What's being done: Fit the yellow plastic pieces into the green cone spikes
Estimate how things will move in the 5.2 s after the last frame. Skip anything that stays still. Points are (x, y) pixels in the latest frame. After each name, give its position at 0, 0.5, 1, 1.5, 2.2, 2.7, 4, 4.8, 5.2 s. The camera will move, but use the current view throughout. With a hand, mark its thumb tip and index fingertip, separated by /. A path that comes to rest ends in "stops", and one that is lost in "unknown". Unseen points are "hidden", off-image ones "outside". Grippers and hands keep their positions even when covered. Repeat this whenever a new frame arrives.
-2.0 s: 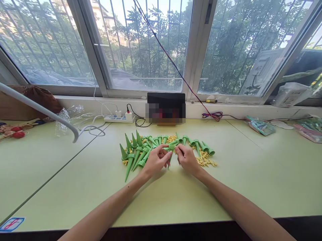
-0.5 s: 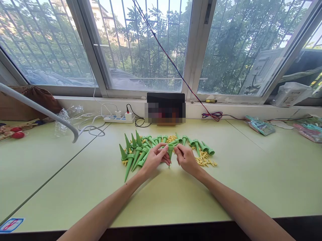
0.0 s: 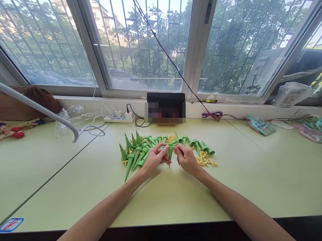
left hand: (170, 146)/(170, 147) (170, 147)/(170, 147) (170, 146)/(170, 147) (169, 146)/(170, 146) (169, 145)/(169, 151) (169, 147)/(168, 155) (173, 155)/(173, 146) (172, 155)/(178, 150) (171, 148)/(171, 149)

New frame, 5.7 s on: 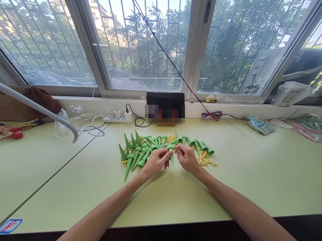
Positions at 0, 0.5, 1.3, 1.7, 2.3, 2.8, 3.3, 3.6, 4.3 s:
left hand: (175, 153)/(169, 162) (174, 156)/(169, 162) (171, 146)/(171, 161) (172, 149)/(170, 161) (174, 158)/(168, 162) (173, 153)/(173, 146) (172, 147)/(170, 161) (173, 149)/(170, 161) (173, 153)/(168, 160)

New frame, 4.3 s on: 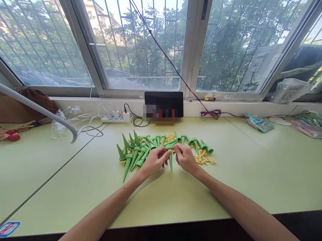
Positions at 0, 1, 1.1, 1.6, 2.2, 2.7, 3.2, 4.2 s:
green cone spike: (171, 157) (170, 154) (170, 154) (171, 150) (169, 151) (169, 152) (168, 154) (170, 149)
left hand: (172, 152)/(167, 159) (173, 156)/(168, 158) (173, 155)/(168, 158) (171, 155)/(169, 157) (170, 155)/(172, 152) (168, 145)/(168, 158) (169, 147)/(169, 160) (174, 157)/(170, 158)

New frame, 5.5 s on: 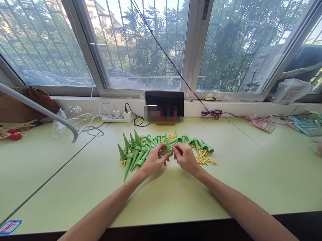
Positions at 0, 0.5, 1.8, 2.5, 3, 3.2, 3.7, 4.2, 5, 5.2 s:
green cone spike: (168, 147) (168, 148) (168, 147) (170, 160) stops
small yellow plastic piece: (172, 150) (172, 150) (173, 149) (175, 162) stops
left hand: (174, 153)/(169, 151) (174, 153)/(169, 153) (174, 154)/(168, 144) (175, 157)/(174, 154) (167, 148)/(166, 152) (168, 149)/(166, 155) (169, 150)/(167, 156) (169, 151)/(167, 158) (169, 152)/(168, 157) (172, 155)/(171, 157)
right hand: (173, 148)/(173, 154) (172, 148)/(173, 155) (175, 144)/(175, 143) (178, 142)/(178, 147) (180, 141)/(181, 146) (179, 143)/(181, 149) (179, 154)/(181, 154) (182, 156)/(181, 157) (180, 154)/(178, 154) (177, 152)/(175, 152)

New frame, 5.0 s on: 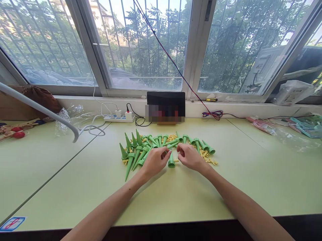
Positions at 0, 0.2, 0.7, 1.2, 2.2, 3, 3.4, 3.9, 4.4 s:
green cone spike: (171, 161) (171, 161) (171, 161) (171, 161) (171, 161) (171, 160) (171, 161) (171, 161) (167, 152)
small yellow plastic piece: (176, 161) (176, 161) (176, 161) (176, 161) (176, 161) (177, 162) (177, 163) (177, 163) (173, 151)
left hand: (171, 152)/(169, 158) (173, 155)/(173, 157) (174, 159)/(175, 160) (172, 156)/(174, 159) (171, 152)/(172, 156) (175, 161)/(176, 163) (176, 164)/(174, 165) (175, 163)/(176, 164) (172, 153)/(174, 151)
right hand: (181, 154)/(179, 154) (178, 152)/(176, 152) (177, 152)/(174, 151) (175, 150)/(174, 151) (175, 147)/(175, 152) stops

